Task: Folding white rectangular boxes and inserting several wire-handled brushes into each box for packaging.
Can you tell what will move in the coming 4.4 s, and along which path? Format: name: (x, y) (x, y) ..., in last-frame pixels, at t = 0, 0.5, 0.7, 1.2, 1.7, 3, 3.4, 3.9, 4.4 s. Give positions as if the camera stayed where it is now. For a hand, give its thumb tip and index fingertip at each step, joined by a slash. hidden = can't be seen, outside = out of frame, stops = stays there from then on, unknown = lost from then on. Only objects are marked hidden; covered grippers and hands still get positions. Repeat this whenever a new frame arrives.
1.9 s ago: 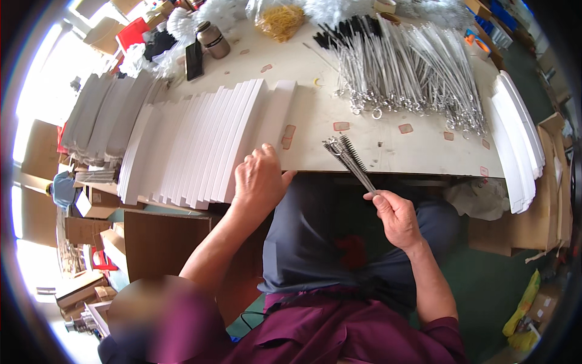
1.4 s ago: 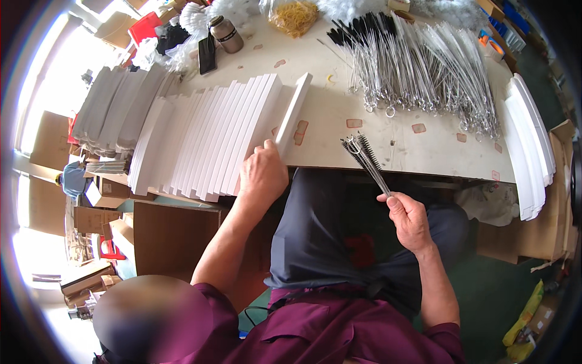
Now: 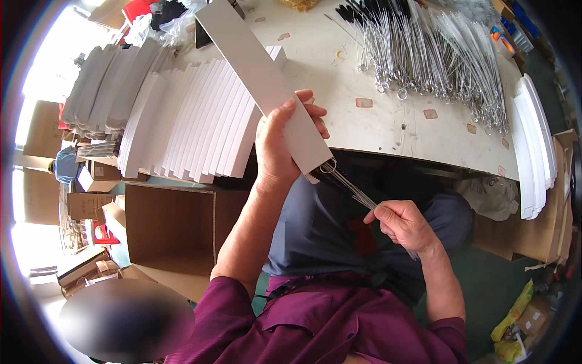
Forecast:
long white cardboard box: (265, 84) (291, 127) (301, 138) (294, 205) (307, 218) (343, 205) (345, 205) (347, 208) (344, 211)
bundle of wire-handled brushes: (353, 189) (400, 232) (394, 224) (381, 203) (396, 201) hidden hidden hidden hidden
left hand: (288, 102)/(308, 94) (328, 143)/(349, 145) (341, 163)/(356, 165) (339, 223)/(353, 195) (343, 218)/(339, 195) (348, 220)/(341, 184) (359, 219)/(348, 182) (355, 221)/(348, 197) (352, 220)/(345, 181)
right hand: (376, 209)/(369, 224) (370, 177)/(358, 181) (377, 184)/(367, 190) (375, 212)/(370, 209) (414, 169)/(417, 178) (362, 207)/(367, 183) (366, 209)/(358, 197) (360, 204)/(362, 199) (349, 209)/(356, 209)

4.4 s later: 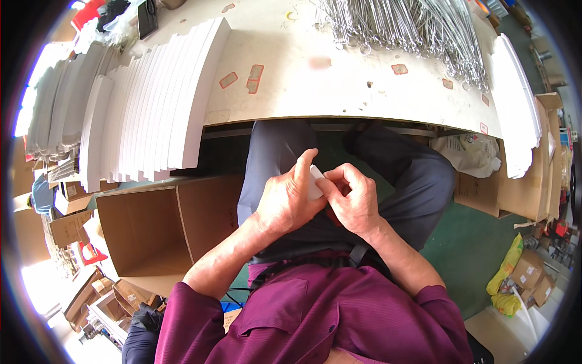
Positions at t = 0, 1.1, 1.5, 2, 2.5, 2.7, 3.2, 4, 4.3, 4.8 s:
long white cardboard box: (313, 185) (313, 184) (306, 184) (207, 168) (103, 116) (101, 124) stops
left hand: (324, 193)/(310, 151) (321, 193)/(308, 164) (316, 188)/(305, 163) (202, 194)/(192, 183) (106, 125)/(100, 124) (107, 120)/(97, 113) (262, 130)/(248, 109) (82, 181)/(90, 175) (79, 176)/(89, 164) (81, 200)/(94, 195)
right hand: (319, 181)/(327, 180) (317, 184)/(318, 165) (313, 186)/(312, 165) (346, 110)/(343, 103) (355, 90)/(356, 87) (355, 89)/(355, 86) (355, 86)/(357, 84) (358, 90)/(359, 88) stops

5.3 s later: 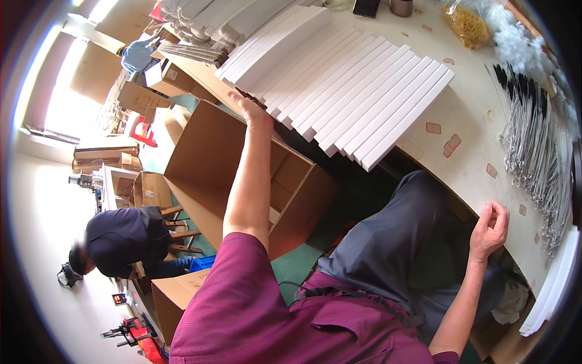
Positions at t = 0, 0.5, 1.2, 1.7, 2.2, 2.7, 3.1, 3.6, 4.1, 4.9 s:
long white cardboard box: hidden hidden hidden hidden hidden (555, 277) (553, 275) hidden (487, 206) (483, 202)
left hand: (225, 92)/(244, 86) (243, 92)/(257, 88) (272, 120)/(296, 118) (284, 132)/(311, 133) (394, 213)/(399, 205) (464, 177)/(468, 161) (462, 174)/(467, 160) (462, 174)/(469, 160) (477, 238)/(509, 216) (480, 233)/(508, 219)
right hand: (490, 204)/(492, 203) (489, 203)/(490, 202) (489, 204)/(490, 203) (486, 204)/(489, 203) (489, 213)/(491, 212) (534, 299)/(546, 296) (528, 305)/(542, 302) unknown

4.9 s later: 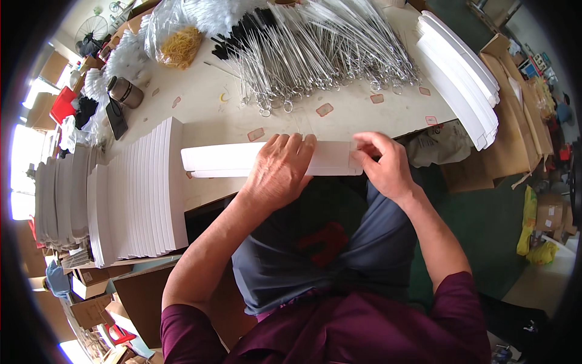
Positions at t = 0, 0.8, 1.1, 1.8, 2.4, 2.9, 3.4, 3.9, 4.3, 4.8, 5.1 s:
long white cardboard box: (277, 158) (265, 171) (267, 173) (271, 173) (280, 166) (276, 152) (283, 157) (294, 157) (295, 171) (272, 210) (276, 220)
left hand: (308, 174)/(312, 137) (302, 177)/(305, 145) (306, 171)/(309, 148) (313, 177)/(310, 148) (299, 182)/(292, 143) (283, 164)/(272, 135) (292, 169)/(273, 141) (265, 192)/(245, 159) (253, 206)/(242, 179) (292, 224)/(273, 204) (289, 234)/(268, 214)
right hand: (354, 154)/(352, 143) (344, 163)/(344, 157) (342, 160)/(332, 164) (331, 177)/(323, 143) (323, 168)/(312, 137) (322, 149)/(310, 124) (303, 176)/(290, 138) (343, 153)/(340, 116) (351, 156)/(342, 130) (315, 187)/(311, 162) (306, 208)/(307, 185)

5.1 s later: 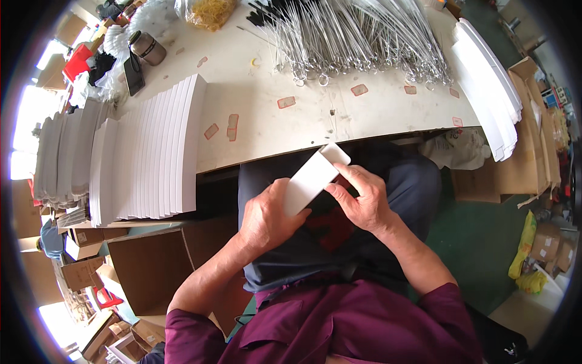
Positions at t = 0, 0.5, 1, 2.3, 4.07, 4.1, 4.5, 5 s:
long white cardboard box: (296, 194) (298, 213) (297, 222) (301, 222) (296, 121) (297, 121) (301, 121) (285, 115)
bundle of black-tipped wire brushes: hidden hidden hidden hidden hidden hidden (276, 45) (263, 38)
left hand: (305, 211)/(286, 187) (317, 218)/(307, 180) (314, 220)/(305, 195) (305, 225)/(293, 199) (280, 75)/(267, 75) (279, 71)/(266, 74) (282, 64)/(274, 73) (264, 47)/(268, 52)
right hand: (329, 186)/(334, 162) (318, 203)/(318, 204) (318, 202)/(318, 184) (306, 195)/(310, 205) (345, 124)/(358, 102) (344, 125)/(358, 102) (344, 124)/(360, 102) (336, 89)/(341, 68)

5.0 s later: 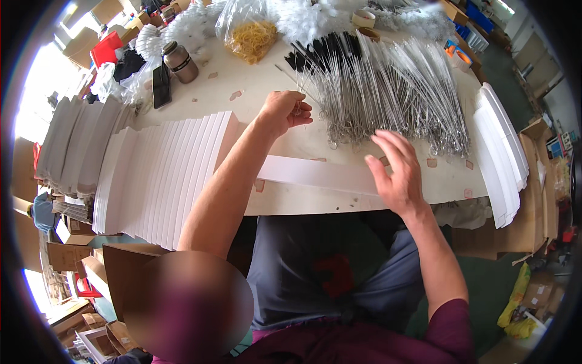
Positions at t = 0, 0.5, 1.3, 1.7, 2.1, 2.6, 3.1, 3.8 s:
bundle of black-tipped wire brushes: (303, 84) (304, 80) (373, 127) (394, 155) (409, 157) (407, 170) (410, 178) (422, 169)
left hand: (303, 94)/(305, 99) (307, 96)/(310, 106) (348, 189)/(350, 198) (355, 214)/(365, 213) (353, 206)/(359, 210) (344, 202)/(350, 204) (343, 203)/(346, 207) (373, 232)/(371, 236)
right hand: (370, 157)/(378, 137) (322, 121)/(325, 98) (373, 129)/(354, 136) (402, 139)/(383, 141) (421, 140)/(403, 134) (413, 160)/(399, 158) (418, 166)/(405, 155) (435, 157)/(416, 153)

